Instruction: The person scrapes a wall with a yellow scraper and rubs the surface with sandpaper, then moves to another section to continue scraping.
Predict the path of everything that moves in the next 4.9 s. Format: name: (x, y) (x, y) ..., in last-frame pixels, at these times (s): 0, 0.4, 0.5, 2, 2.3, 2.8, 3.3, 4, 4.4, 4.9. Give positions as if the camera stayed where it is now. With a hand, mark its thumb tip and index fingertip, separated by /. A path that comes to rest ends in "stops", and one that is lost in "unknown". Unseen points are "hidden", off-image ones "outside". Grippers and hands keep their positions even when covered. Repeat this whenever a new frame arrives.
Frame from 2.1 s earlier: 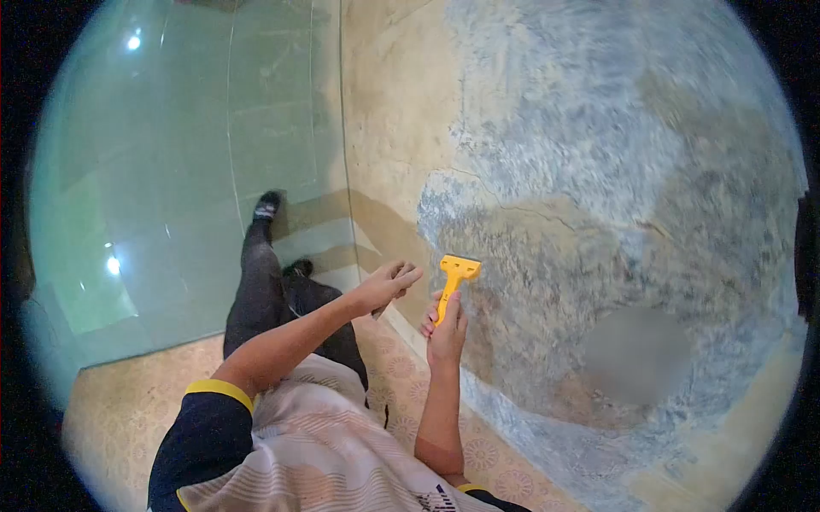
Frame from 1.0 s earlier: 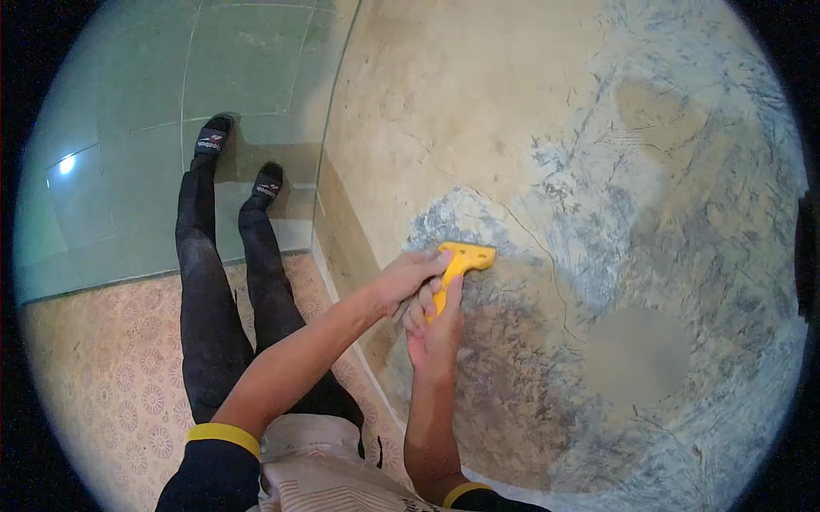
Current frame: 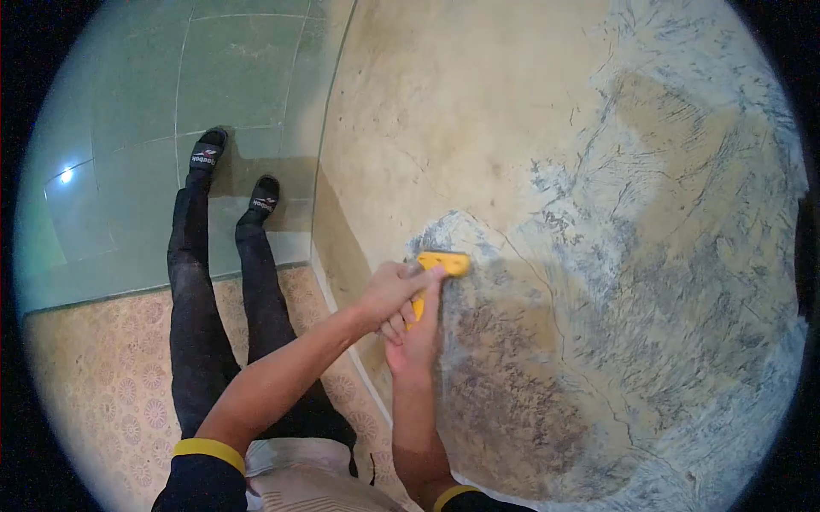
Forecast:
yellow scraper: (433, 270) (429, 261) (431, 258) (431, 264) (430, 267) (424, 250) (433, 262) (422, 248) stops
left hand: (442, 268)/(422, 299) (436, 261)/(418, 291) (437, 259)/(420, 287) (436, 264)/(416, 292) (434, 265)/(420, 292) (429, 247)/(418, 279) (434, 254)/(416, 287) (418, 245)/(406, 280) (422, 244)/(408, 279) (418, 253)/(401, 291)
right hand: (442, 283)/(418, 292) (435, 274)/(408, 275) (436, 274)/(410, 274) (431, 279)/(409, 277) (433, 280)/(413, 276) (426, 269)/(406, 269) (433, 275)/(414, 277) (419, 262)/(399, 264) (421, 264)/(400, 260) (418, 271)/(397, 268)

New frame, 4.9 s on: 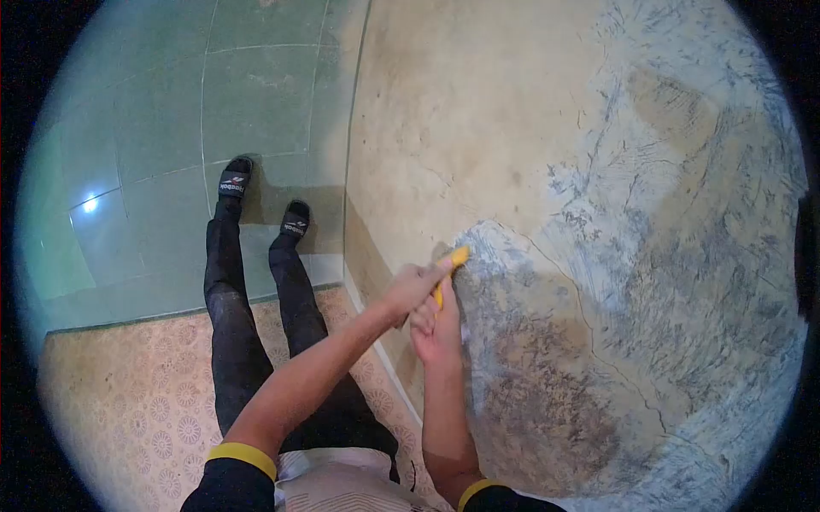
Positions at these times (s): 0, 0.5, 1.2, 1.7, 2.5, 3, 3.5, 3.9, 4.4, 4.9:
yellow scraper: (454, 262) (456, 273) (454, 269) (492, 290) (481, 271) (483, 276) (477, 274) (487, 280) (477, 254) (487, 280)
small gray piece of sandpaper: hidden (430, 281) (431, 275) (467, 297) (451, 274) (451, 274) (452, 274) (461, 283) stops
left hand: (450, 262)/(436, 300) (456, 271)/(441, 304) (458, 276)/(445, 302) (497, 289)/(470, 313) (479, 267)/(457, 306) (483, 268)/(459, 305) (480, 274)/(456, 301) (495, 282)/(470, 309) (485, 254)/(461, 292) (498, 277)/(467, 311)
right hand: (451, 280)/(430, 278) (456, 287)/(438, 290) (457, 289)/(435, 289) (496, 312)/(473, 306) (475, 287)/(456, 285) (480, 291)/(464, 295) (472, 290)/(453, 288) (485, 300)/(466, 301) (473, 276)/(459, 271) (485, 300)/(470, 301)

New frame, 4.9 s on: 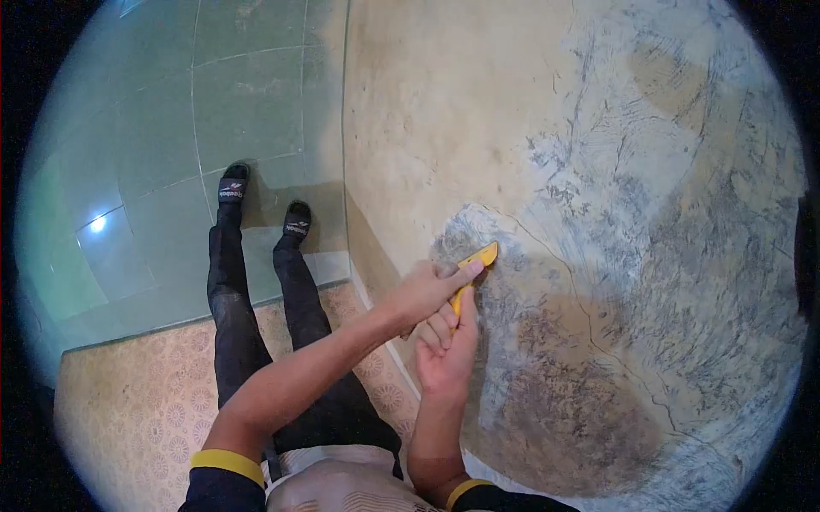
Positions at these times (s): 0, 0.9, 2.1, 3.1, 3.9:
yellow scraper: (473, 266) (464, 238) (449, 227) (441, 215) (449, 224)
left hand: (482, 262)/(455, 300) (461, 236)/(440, 276) (448, 227)/(432, 269) (441, 218)/(427, 260) (444, 223)/(424, 266)
right hand: (472, 289)/(454, 290) (458, 260)/(438, 261) (447, 249)/(432, 253) (436, 237)/(423, 240) (442, 246)/(428, 256)

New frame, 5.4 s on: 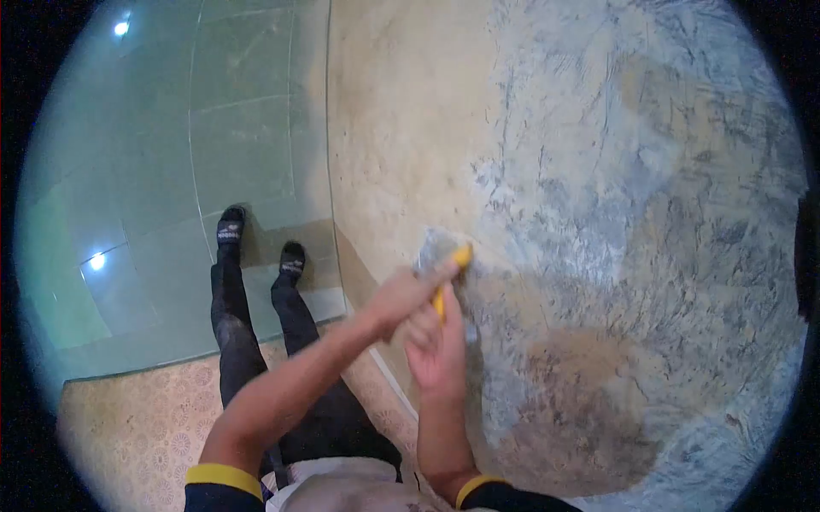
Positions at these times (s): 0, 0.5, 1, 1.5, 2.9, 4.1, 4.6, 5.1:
yellow scraper: (455, 264) (462, 275) (472, 283) (454, 261) (482, 312) (465, 298) (471, 334) (460, 301)
small gray piece of sandpaper: hidden hidden hidden hidden hidden (411, 370) (446, 339) (433, 312)
left hand: (450, 263)/(436, 306) (463, 274)/(446, 314) (466, 282)/(453, 325) (456, 268)/(442, 309) (488, 313)/(466, 346) (464, 298)/(452, 340) (477, 332)/(455, 356) (465, 313)/(446, 347)
right hand: (451, 286)/(430, 282) (460, 302)/(445, 303) (470, 307)/(458, 314) (453, 282)/(442, 286) (489, 331)/(471, 337) (467, 324)/(450, 329) (472, 347)/(455, 356) (462, 324)/(443, 325)

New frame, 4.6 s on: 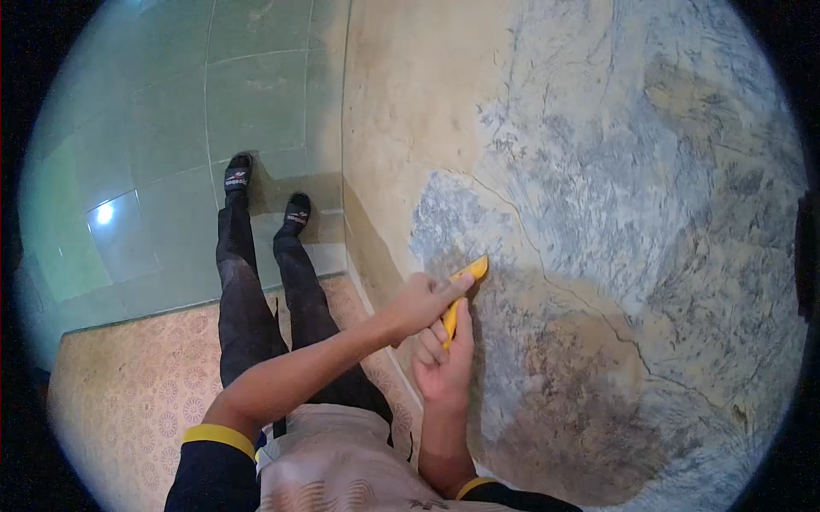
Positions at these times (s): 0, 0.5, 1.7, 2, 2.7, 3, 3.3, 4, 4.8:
yellow scraper: (464, 280) (455, 245) (442, 243) (442, 245) (471, 279) (484, 293) (489, 297) (494, 301) (489, 283)
small gray piece of sandpaper: (437, 285) (426, 254) (421, 244) (420, 248) (447, 278) (461, 296) (463, 302) (467, 304) hidden
left hand: (470, 279)/(446, 307) (458, 256)/(437, 294) (449, 256)/(409, 265) (449, 250)/(410, 262) (481, 283)/(433, 288) (490, 285)/(449, 297) (497, 294)/(447, 314) (503, 303)/(455, 324) (498, 291)/(460, 304)
right hand: (463, 294)/(443, 300) (455, 271)/(435, 268) (450, 262)/(419, 260) (451, 262)/(420, 258) (477, 298)/(446, 289) (489, 304)/(465, 297) (495, 314)/(468, 313) (496, 318)/(469, 320) (495, 303)/(470, 315)

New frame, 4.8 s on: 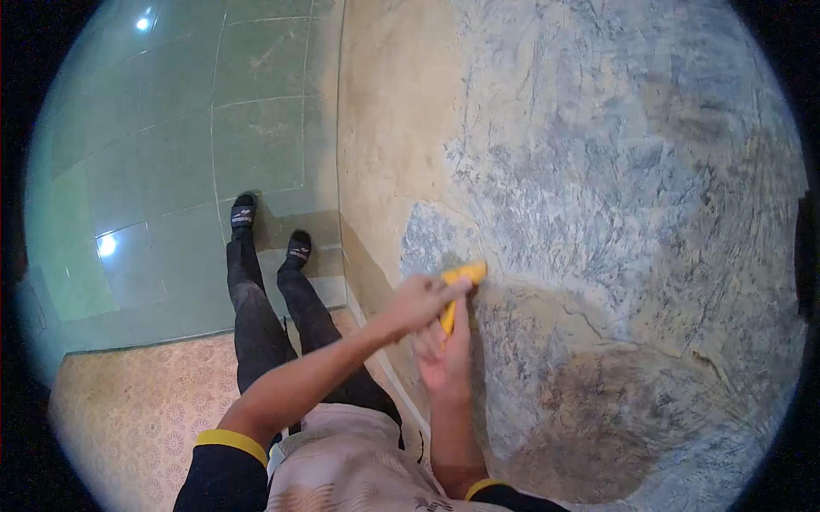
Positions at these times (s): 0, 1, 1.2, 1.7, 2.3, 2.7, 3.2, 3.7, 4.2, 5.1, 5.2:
yellow scraper: (459, 283) (454, 274) (457, 283) (451, 276) (454, 281) (445, 249) (434, 257) (407, 269) (379, 272) (392, 241) (395, 239)
small gray piece of sandpaper: hidden hidden hidden hidden hidden (423, 255) (381, 302) (379, 275) (335, 277) (371, 247) (374, 248)
left hand: (466, 289)/(439, 305) (455, 274)/(433, 292) (458, 276)/(431, 304) (454, 275)/(434, 296) (459, 278)/(436, 313) (453, 248)/(429, 286) (436, 240)/(423, 284) (405, 269)/(392, 277) (356, 270)/(352, 272) (389, 240)/(385, 251) (391, 242)/(386, 255)
right hand: (465, 299)/(444, 307) (457, 290)/(433, 291) (456, 298)/(433, 300) (453, 288)/(431, 292) (456, 298)/(433, 303) (451, 265)/(432, 269) (441, 264)/(421, 273) (419, 284)/(384, 292) (380, 288)/(361, 299) (393, 248)/(377, 251) (394, 249)/(377, 253)

